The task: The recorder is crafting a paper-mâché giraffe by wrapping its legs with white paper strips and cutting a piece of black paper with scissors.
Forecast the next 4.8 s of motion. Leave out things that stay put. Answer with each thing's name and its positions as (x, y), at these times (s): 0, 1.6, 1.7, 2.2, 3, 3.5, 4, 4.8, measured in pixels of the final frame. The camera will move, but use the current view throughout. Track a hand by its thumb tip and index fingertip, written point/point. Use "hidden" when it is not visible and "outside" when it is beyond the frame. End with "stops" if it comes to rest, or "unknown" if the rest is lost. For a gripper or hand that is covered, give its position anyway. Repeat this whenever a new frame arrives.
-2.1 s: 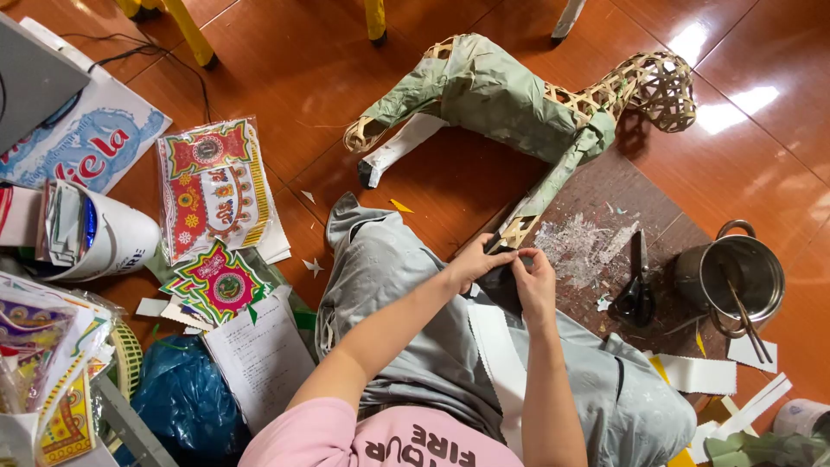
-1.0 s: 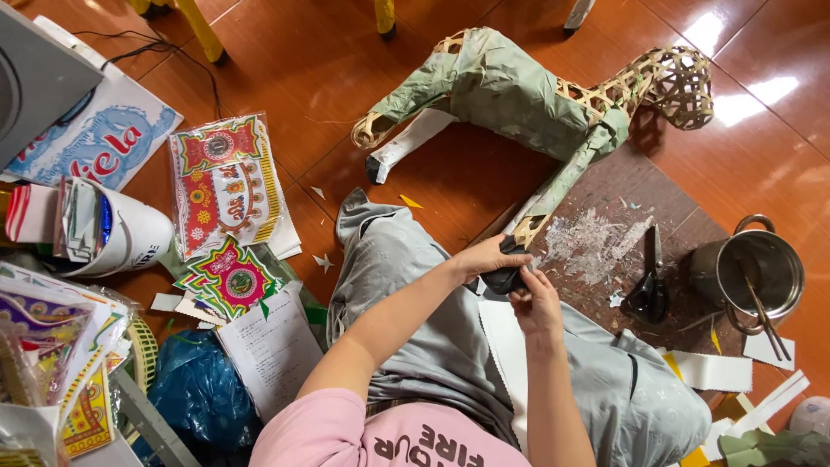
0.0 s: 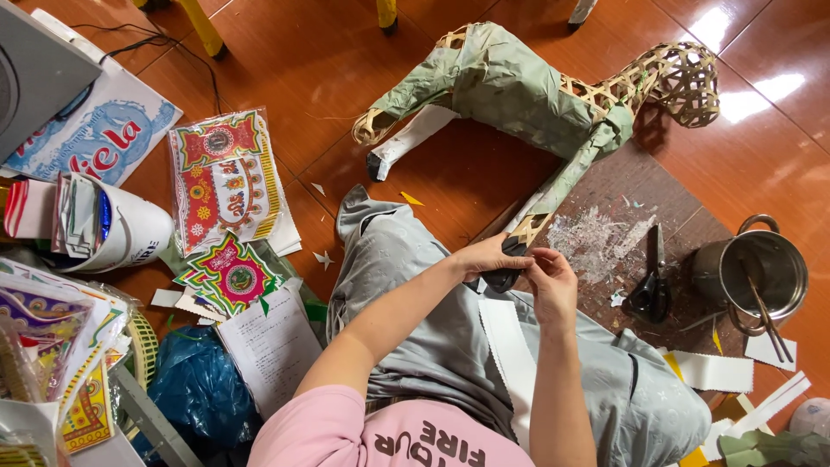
bamboo and green paper animal figure: (524, 91) (554, 98) (573, 101) (610, 101) (572, 105) (570, 128) (548, 155) (548, 155)
black paper piece: (507, 269) (519, 275) (529, 272) (572, 276) (547, 277) (528, 284) stops
long white serrated paper strip: hidden hidden (781, 334) (732, 393) (610, 324) (568, 309) (551, 304) (558, 302)
left hand: (530, 262)/(526, 244) (526, 278)/(521, 263) (527, 279)/(520, 265) (536, 275)/(537, 261) (525, 230)/(530, 236) (485, 245)/(481, 252) (481, 243)/(478, 255) (493, 282)/(491, 255)

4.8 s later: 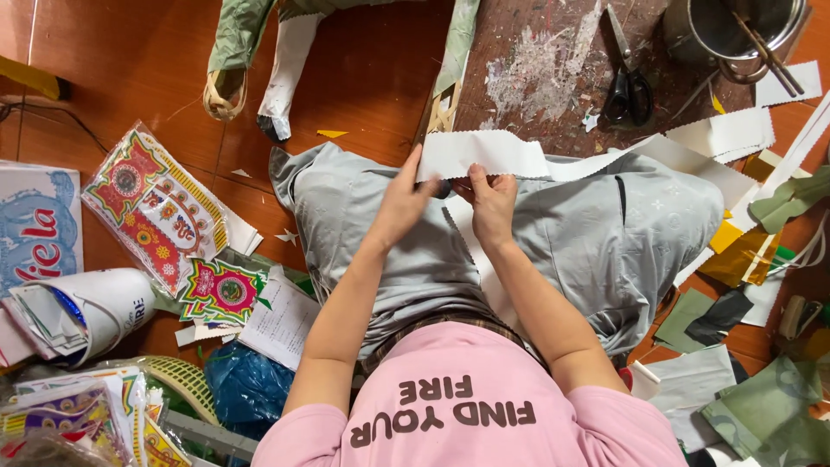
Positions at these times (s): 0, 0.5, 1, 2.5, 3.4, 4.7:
bamboo and green paper animal figure: (370, 3) outside outside outside outside outside
long white serrated paper strip: (512, 156) (512, 149) (525, 140) (476, 133) (431, 99) (476, 121)
left hand: (434, 175)/(418, 144) (452, 170)/(442, 157) (438, 160)/(440, 141) (463, 157)/(452, 139) (377, 74)/(362, 71) (459, 133)/(441, 109)
right hand: (475, 163)/(467, 173) (480, 173)/(476, 187) (448, 136)/(438, 146) (478, 162)/(472, 186) (434, 129)/(428, 137) (474, 134)/(467, 162)

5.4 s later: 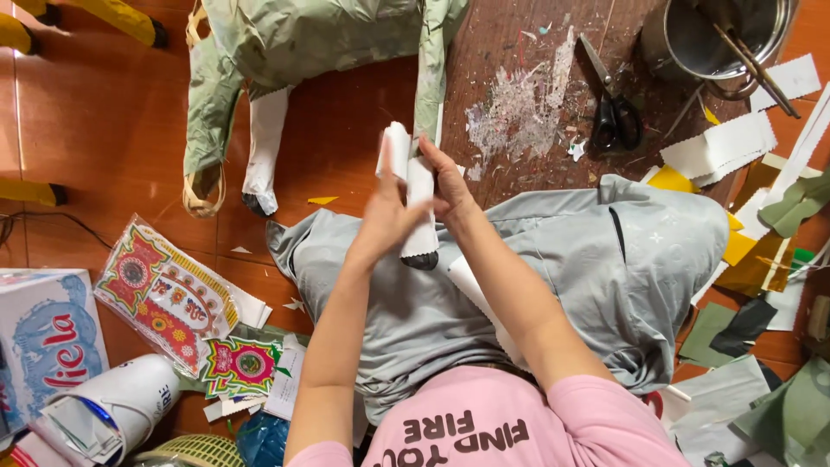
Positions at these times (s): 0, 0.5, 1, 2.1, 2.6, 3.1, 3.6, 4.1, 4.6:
bamboo and green paper animal figure: (340, 31) (337, 31) (330, 32) (330, 22) (317, 23) (330, 20) (328, 18) (317, 31) (304, 37)
black paper piece: (420, 261) (411, 257) (404, 259) (409, 255) (400, 257) (405, 264) (406, 266) (394, 262) (397, 266)
long white serrated paper strip: (409, 175) (438, 91) (445, 137) (411, 186) (413, 134) (412, 173) (415, 182) (406, 190) (403, 183)
wooden glue stick: (752, 67) (752, 67) (752, 67) (752, 67) (752, 67) (752, 67) (770, 78) (732, 109) (653, 77)
left hand: (434, 198)/(381, 132) (458, 130)/(449, 64) (429, 154)/(406, 122) (447, 88)/(428, 18) (424, 120)/(403, 98) (415, 97)/(356, 56) (421, 84)/(422, 71) (416, 90)/(415, 68) (384, 87)/(392, 65)
right hand: (425, 135)/(404, 147) (443, 140)/(434, 136) (498, 135)/(491, 137) (433, 104)/(432, 96) (441, 115)/(432, 129) (411, 79)/(404, 77) (711, 81)/(708, 81) (687, 135)/(693, 125) (640, 122)/(621, 125)

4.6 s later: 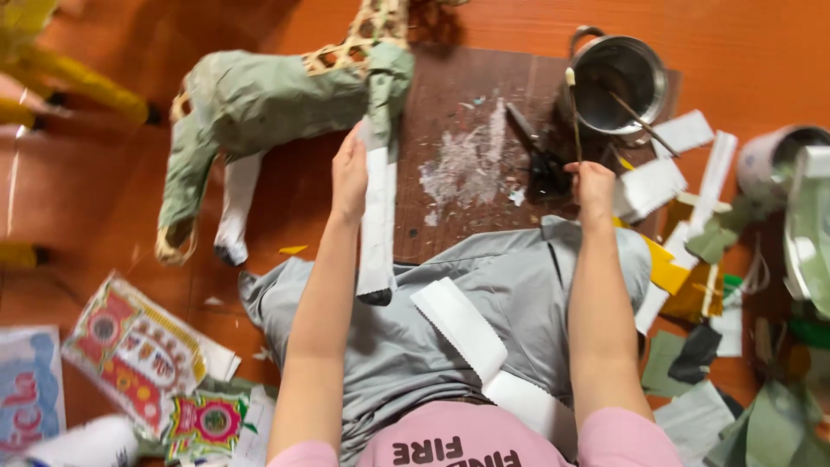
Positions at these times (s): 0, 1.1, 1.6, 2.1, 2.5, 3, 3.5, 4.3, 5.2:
bamboo and green paper animal figure: (292, 101) (268, 112) (248, 118) (265, 95) (287, 92) (284, 93) (282, 79) (318, 109) (318, 109)
black paper piece: (376, 297) (386, 301) (383, 294) (386, 291) (396, 295) (401, 286) (460, 212) (531, 108) (531, 108)
long white serrated paper strip: (379, 221) (375, 222) (366, 219) (373, 200) (384, 198) (387, 196) (413, 134) (496, 59) (496, 59)
wooden glue stick: (576, 123) (563, 106) (534, 137) stops
handwritten notebook: (255, 428) (255, 428) (255, 428) (255, 428) (255, 428) (255, 428) (255, 428) (255, 428) (295, 415)
left hand: (359, 139)/(366, 122) (344, 146)/(353, 127) (324, 136)/(357, 125) (382, 188)/(343, 156) (398, 183)/(360, 149) (325, 210)/(320, 185) (204, 215)/(220, 209) (246, 314)/(253, 314) (273, 418)/(244, 425)
right hand: (577, 163)/(563, 166) (578, 103)/(581, 113) (357, 140)/(371, 148) (389, 129)/(388, 139) (394, 135)/(378, 144) (398, 162)/(365, 170) (443, 183)/(431, 175) (521, 142)/(524, 142) (487, 161)/(488, 165)

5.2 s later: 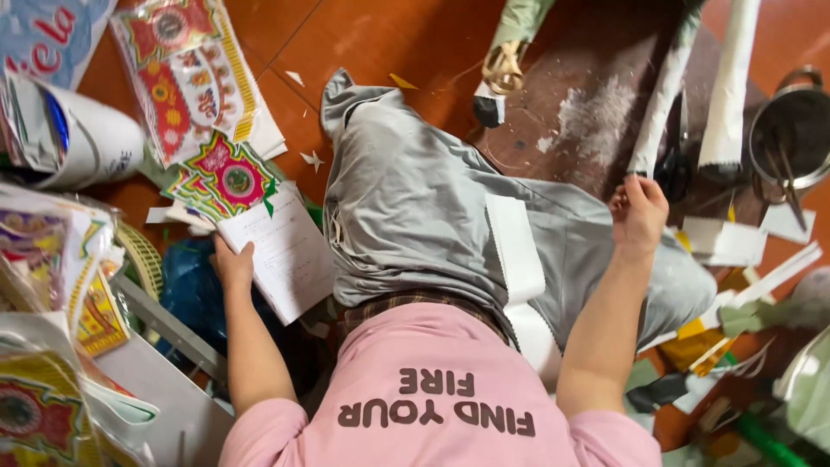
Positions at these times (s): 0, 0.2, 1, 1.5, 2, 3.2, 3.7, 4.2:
handwritten notebook: (281, 253) (283, 250) (255, 135) (376, 169) (381, 164) (354, 193) (359, 192) (306, 173)
loose handwritten sheet: hidden hidden hidden hidden hidden hidden (375, 197) (435, 206)
left hand: (256, 241)/(225, 227) (246, 232)/(218, 211) (187, 162)/(146, 136) (325, 172)/(313, 147) (327, 165)/(322, 141) (321, 172)/(306, 136) (318, 165)/(323, 166) (254, 191)/(257, 185)
right hand: (633, 176)/(630, 180) (619, 175)/(613, 184) (502, 187)/(495, 164) (381, 176)/(402, 132) (400, 151)/(400, 126) (387, 155)/(382, 134) (364, 239)/(333, 227) (486, 218)/(479, 212)

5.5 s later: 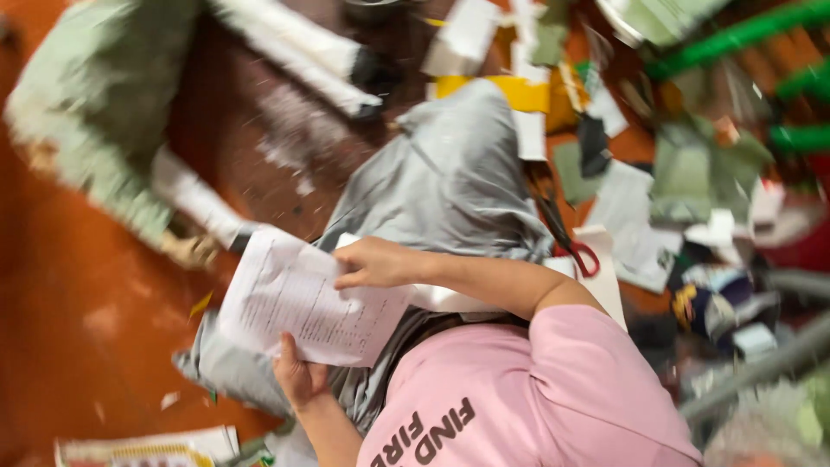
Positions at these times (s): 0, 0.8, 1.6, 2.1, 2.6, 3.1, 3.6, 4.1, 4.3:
loose handwritten sheet: (314, 301) (313, 285) (308, 280) (306, 280) (298, 281) (295, 283) (282, 286) (291, 295) (296, 294)
green patterned paper sheet: (707, 171) (707, 171) (744, 166) (712, 142) stops
left hand: (282, 331)/(280, 309) (285, 304)/(281, 283) (283, 294)/(279, 277) (284, 293)/(279, 273) (278, 297)/(274, 274) (275, 302)/(272, 277) (261, 307)/(260, 284) (266, 312)/(265, 291) (269, 310)/(270, 292)
right hand: (336, 286)/(340, 276) (592, 211)/(613, 184) (684, 190)/(718, 186) (593, 166)/(608, 147) (582, 181)/(597, 162) (636, 296)/(640, 304) (584, 200)/(582, 184) (554, 128)/(559, 118) (551, 89)/(561, 86)

